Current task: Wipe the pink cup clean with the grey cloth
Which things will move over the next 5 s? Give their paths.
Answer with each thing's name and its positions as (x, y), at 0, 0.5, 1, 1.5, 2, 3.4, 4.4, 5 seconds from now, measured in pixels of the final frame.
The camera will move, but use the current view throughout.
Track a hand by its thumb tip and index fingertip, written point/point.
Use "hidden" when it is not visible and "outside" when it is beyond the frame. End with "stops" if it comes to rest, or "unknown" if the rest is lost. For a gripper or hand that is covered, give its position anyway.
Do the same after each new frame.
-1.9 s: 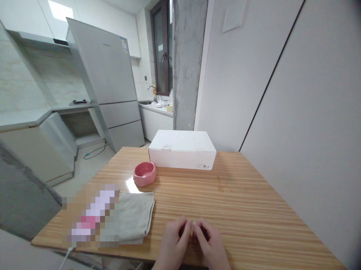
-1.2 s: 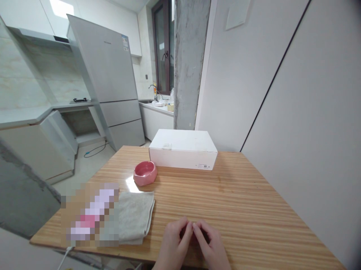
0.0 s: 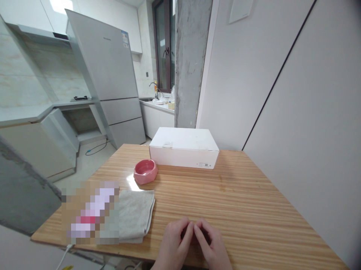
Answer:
pink cup: (146, 172) (146, 172) (146, 172) (146, 172) (146, 172) (185, 176) stops
grey cloth: (130, 216) (130, 216) (130, 216) (130, 216) (130, 216) (130, 216) (156, 210) (197, 232)
right hand: (193, 226)/(193, 238) (193, 226)/(193, 239) (193, 226)/(193, 238) (192, 228)/(194, 241) (194, 225)/(196, 242) (195, 226)/(196, 243) (194, 221)/(181, 218) (201, 217)/(194, 226)

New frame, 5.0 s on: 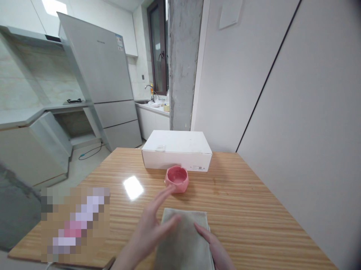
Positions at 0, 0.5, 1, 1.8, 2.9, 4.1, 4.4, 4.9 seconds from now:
pink cup: (177, 179) (178, 179) (178, 186) (169, 197) (176, 193) (176, 193) (174, 201) (176, 194)
grey cloth: (185, 240) (226, 198) (184, 176) (178, 192) (186, 187) (187, 189) (184, 192) (187, 187)
left hand: (178, 218)/(177, 192) (184, 191)/(177, 168) (191, 197)/(182, 170) (175, 175)/(178, 186) (176, 177)/(188, 180) (177, 177)/(189, 182) (179, 178)/(186, 186) (175, 176)/(189, 180)
right hand: (192, 223)/(185, 233) (235, 194)/(227, 189) (189, 192)/(182, 176) (177, 214)/(169, 197) (178, 208)/(173, 197) (180, 209)/(175, 200) (178, 208)/(174, 207) (181, 204)/(175, 197)

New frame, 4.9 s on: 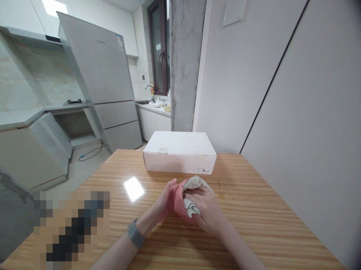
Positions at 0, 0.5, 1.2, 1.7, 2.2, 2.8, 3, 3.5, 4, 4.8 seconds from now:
pink cup: (180, 200) (180, 194) (180, 196) (179, 206) (179, 191) (179, 201) (180, 195) (181, 199) (178, 204) (179, 205)
left hand: (180, 181)/(193, 184) (184, 186)/(191, 179) (181, 182)/(191, 182) (184, 182)/(193, 187) (183, 184)/(188, 177) (181, 181)/(191, 181) (183, 183)/(192, 178) (184, 185)/(190, 182) (183, 183)/(191, 187) (184, 185)/(191, 187)
right hand: (187, 212)/(180, 203) (187, 202)/(184, 202) (185, 207)/(182, 206) (185, 208)/(183, 210) (186, 206)/(182, 201) (183, 210)/(180, 205) (185, 210)/(180, 200) (187, 210)/(181, 204) (184, 221)/(177, 207) (187, 222)/(178, 208)

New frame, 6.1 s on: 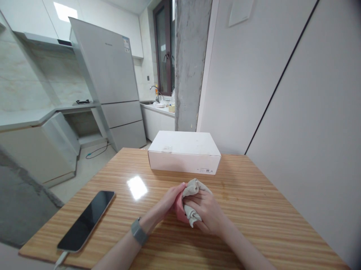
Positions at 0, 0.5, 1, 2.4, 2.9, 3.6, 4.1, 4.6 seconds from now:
pink cup: (180, 205) (182, 201) (185, 195) hidden (184, 199) (183, 201) (186, 193) (184, 197)
grey cloth: (193, 200) (196, 202) (200, 196) (198, 197) (198, 199) (197, 197) (199, 194) (198, 198)
right hand: (188, 220)/(181, 209) (190, 219)/(182, 204) (194, 213)/(185, 197) (193, 216)/(184, 198) (192, 215)/(183, 201) (193, 217)/(183, 201) (195, 213)/(186, 199) (191, 216)/(184, 202)

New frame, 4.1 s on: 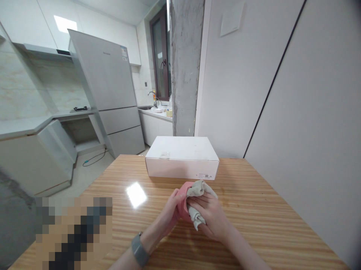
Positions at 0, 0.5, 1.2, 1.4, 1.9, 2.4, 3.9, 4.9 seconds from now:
pink cup: (184, 201) (182, 205) (183, 200) (183, 206) (183, 198) (181, 208) (185, 197) (182, 208)
right hand: (194, 223)/(184, 208) (190, 226)/(182, 211) (189, 216)/(184, 205) (191, 226)/(183, 211) (190, 215)/(183, 205) (187, 224)/(179, 209) (191, 215)/(185, 205) (189, 225)/(181, 213)

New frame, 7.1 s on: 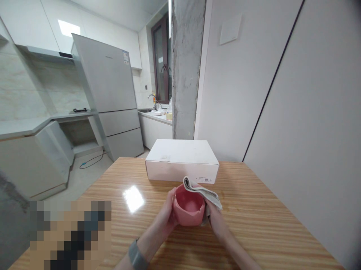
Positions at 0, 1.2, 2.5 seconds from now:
left hand: (178, 187)/(189, 188) (180, 190)/(190, 195) (179, 188)/(193, 197)

